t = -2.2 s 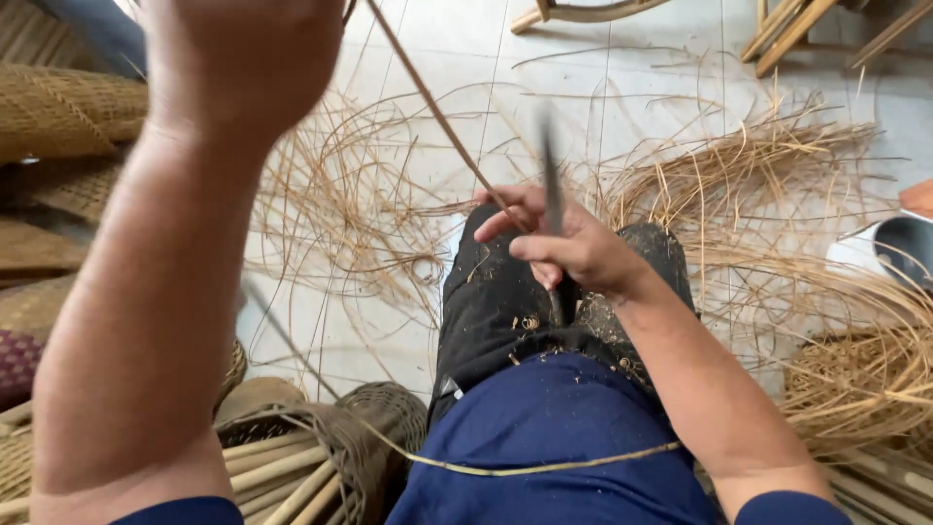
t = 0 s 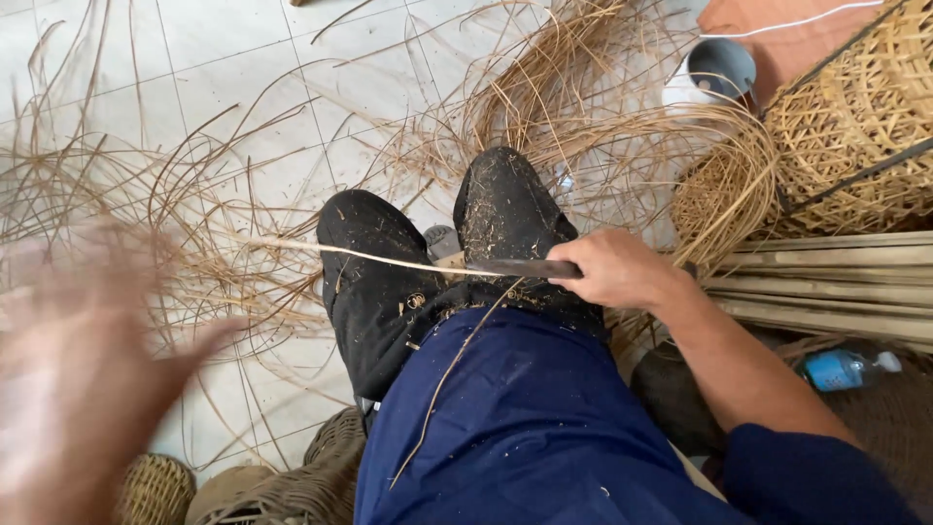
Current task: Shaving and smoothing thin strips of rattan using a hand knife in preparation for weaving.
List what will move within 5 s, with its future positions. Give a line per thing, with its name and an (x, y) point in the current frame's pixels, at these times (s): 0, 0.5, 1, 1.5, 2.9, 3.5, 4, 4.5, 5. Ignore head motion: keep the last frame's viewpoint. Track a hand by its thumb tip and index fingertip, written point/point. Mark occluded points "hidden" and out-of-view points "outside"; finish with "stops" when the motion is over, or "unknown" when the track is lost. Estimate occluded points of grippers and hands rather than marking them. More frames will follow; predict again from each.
hand knife with dark handle: (551, 268) (551, 283) (580, 250) (574, 222) (581, 195) (645, 205) (646, 190) (530, 229) (531, 224)
long thin rattan strip: (423, 267) (474, 293) (467, 284) (480, 285) (464, 270) (457, 267) (452, 273) (487, 259) (482, 275)
left hand: (243, 321)/(140, 226) (498, 343)/(492, 297) (326, 347)/(338, 335) (424, 338)/(434, 315) (407, 324)/(408, 312) (357, 357)/(360, 342) (329, 351)/(333, 347) (489, 275)/(490, 250) (474, 288)/(475, 286)
right hand: (557, 280)/(571, 288) (565, 290)/(560, 292) (585, 255)/(598, 270) (561, 236)/(582, 241) (542, 224)/(522, 211) (602, 205)/(595, 199) (599, 197)/(583, 200) (488, 263)/(487, 255) (494, 266)/(495, 257)

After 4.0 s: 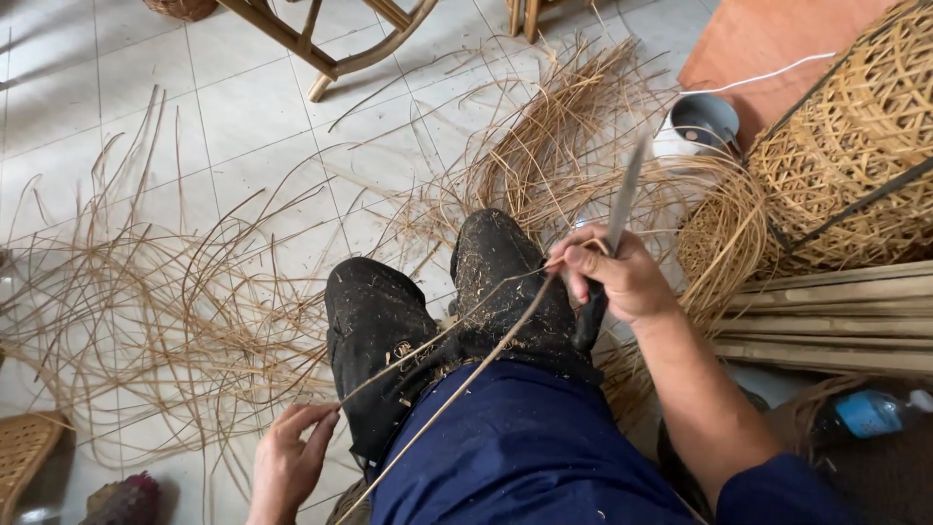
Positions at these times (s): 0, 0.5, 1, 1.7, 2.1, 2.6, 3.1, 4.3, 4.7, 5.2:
hand knife with dark handle: (611, 245) (511, 287) (516, 281) (498, 288) (495, 291) (448, 323) (419, 353) (427, 354) (420, 365) (423, 372)
long thin rattan strip: (445, 332) (474, 317) (473, 332) (461, 340) (459, 346) (449, 338) (439, 338) (446, 337) (446, 335) (439, 350)
left hand: (335, 415)/(339, 410) (476, 333)/(475, 309) (464, 346)/(466, 343) (470, 364)/(459, 327) (458, 358)/(470, 349) (436, 330)/(447, 329) (425, 348)/(452, 341) (418, 352)/(439, 326) (434, 362)/(453, 354) (423, 353)/(437, 338)
right hand: (569, 254)/(555, 257) (475, 321)/(474, 314) (486, 323)/(486, 314) (468, 327)/(475, 321) (462, 340)/(465, 334) (462, 346)/(444, 292) (451, 368)/(433, 306) (462, 364)/(437, 309) (450, 375)/(421, 332) (452, 380)/(426, 336)

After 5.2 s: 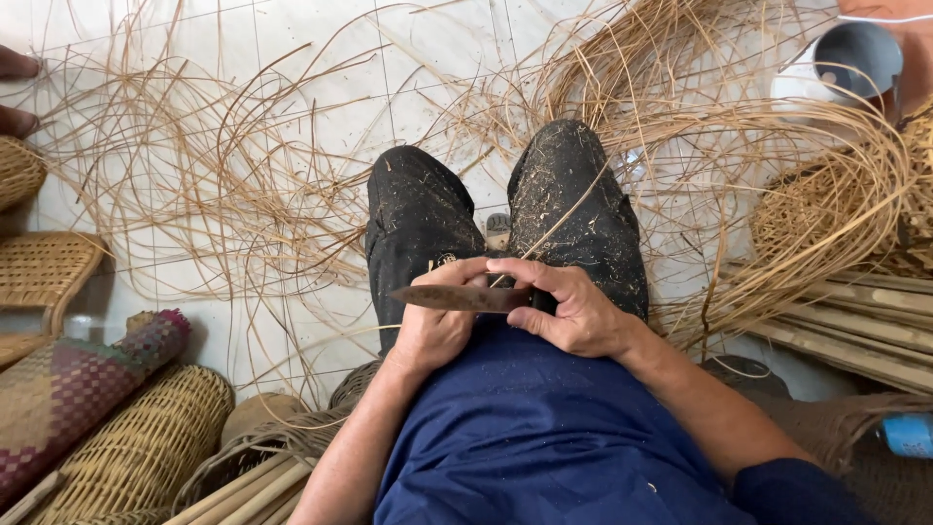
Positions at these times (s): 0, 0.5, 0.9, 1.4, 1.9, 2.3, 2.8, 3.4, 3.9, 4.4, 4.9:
hand knife with dark handle: (478, 299) (477, 281) (478, 268) (479, 271) (515, 241) (510, 245) (502, 250) (494, 255) (479, 259) stops
long thin rattan strip: (499, 279) (507, 270) (501, 261) (502, 250) (502, 257) (514, 263) (518, 256) (518, 241) (512, 249) stops
left hand: (480, 277)/(498, 264) (494, 295)/(513, 284) (494, 285)/(504, 276) (487, 264)/(500, 256) (493, 261)/(496, 258) (508, 277)/(503, 270) (493, 279)/(491, 286) (494, 282)/(503, 267) (500, 282)/(516, 269) (497, 275)/(498, 285) (497, 275)/(499, 283)
right hand: (507, 314)/(489, 260) (510, 300)/(494, 239) (507, 290)/(490, 238) (518, 299)/(506, 230) (543, 280)/(519, 234) (553, 283)/(522, 246) (536, 278)/(514, 234) (519, 283)/(524, 199) (516, 288)/(502, 228) (514, 284)/(513, 219) (506, 287)/(499, 226)

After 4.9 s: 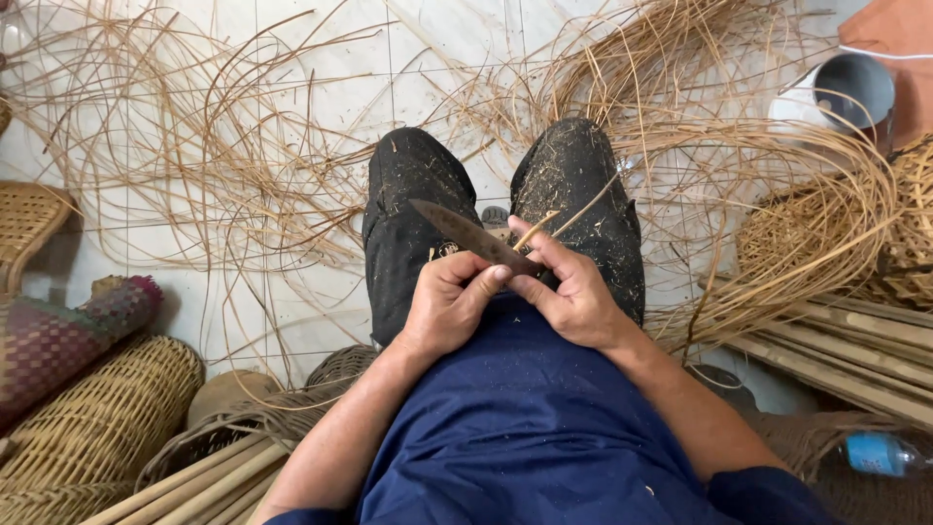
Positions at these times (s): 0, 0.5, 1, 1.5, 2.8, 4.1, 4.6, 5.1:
hand knife with dark handle: (487, 245) (484, 247) (529, 221) (503, 240) (484, 266) (602, 295) (597, 311) (651, 261)
long thin rattan strip: (522, 241) (521, 243) (509, 255) (506, 266) (543, 252) (514, 254) (530, 257) (523, 270)
left hand: (505, 270)/(507, 278) (506, 272)/(505, 274) (497, 264)/(509, 255) (495, 272)/(504, 262) (508, 280)/(504, 287) (482, 280)/(476, 288) (503, 286)/(506, 282) (482, 309)/(487, 308)
right hand: (513, 283)/(511, 220) (513, 283)/(509, 218) (547, 264)/(548, 194) (527, 278)/(525, 219) (522, 306)/(498, 250) (575, 252)/(567, 199) (571, 279)/(544, 228) (647, 199)/(636, 142)

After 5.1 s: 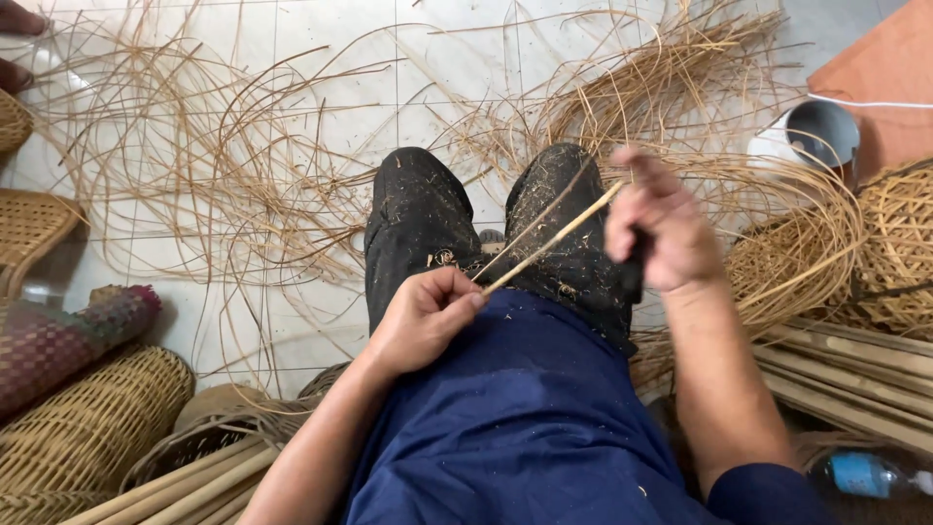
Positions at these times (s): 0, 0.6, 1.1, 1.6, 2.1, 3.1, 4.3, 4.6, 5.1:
hand knife with dark handle: (634, 260) (634, 262) (489, 254) (623, 311) (589, 283) (555, 259) (514, 251) (474, 272) (588, 282)
left hand: (478, 303)/(483, 304) (472, 308)/(476, 308) (486, 287)/(485, 280) (472, 281)/(471, 278) (487, 288)/(491, 287) (483, 286)/(483, 282) (484, 289)/(487, 296) (487, 283)/(486, 288) (482, 288)/(480, 282)
right hand: (630, 203)/(620, 153) (631, 210)/(620, 157) (522, 291)/(502, 252) (607, 277)/(585, 196) (571, 247)/(550, 203) (545, 269)/(527, 223) (529, 280)/(509, 235) (520, 296)/(497, 249) (567, 246)/(539, 204)

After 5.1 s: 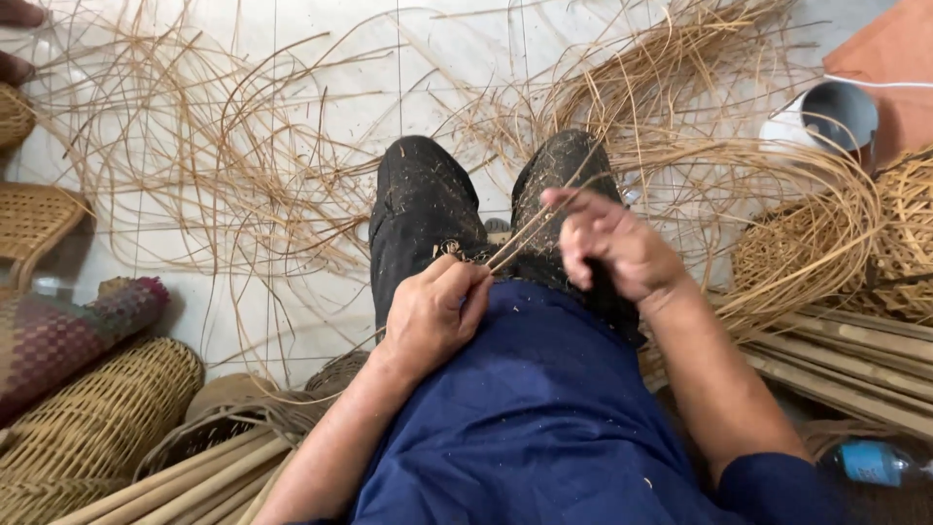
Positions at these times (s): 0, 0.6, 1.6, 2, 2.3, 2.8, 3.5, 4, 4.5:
hand knife with dark handle: (598, 274) (520, 248) (588, 265) (618, 234) (518, 232) (500, 239) (493, 225) (472, 238) (463, 253)
long thin rattan strip: (513, 248) (503, 261) (517, 243) (519, 254) (521, 255) (510, 260) (525, 234) (522, 232) (512, 234)
left hand: (489, 282)/(487, 275) (490, 281)/(490, 278) (485, 277)/(488, 284) (483, 291)/(485, 294) (496, 281)/(498, 278) (497, 278)/(498, 271) (492, 270)/(493, 260) (513, 260)/(513, 265) (516, 268)/(522, 264)
right hand: (577, 238)/(546, 194) (541, 278)/(515, 232) (566, 235)/(537, 186) (599, 209)/(576, 165) (545, 270)/(518, 223) (536, 273)/(512, 227) (524, 265)/(505, 223) (508, 279)/(494, 221) (500, 285)/(486, 217)

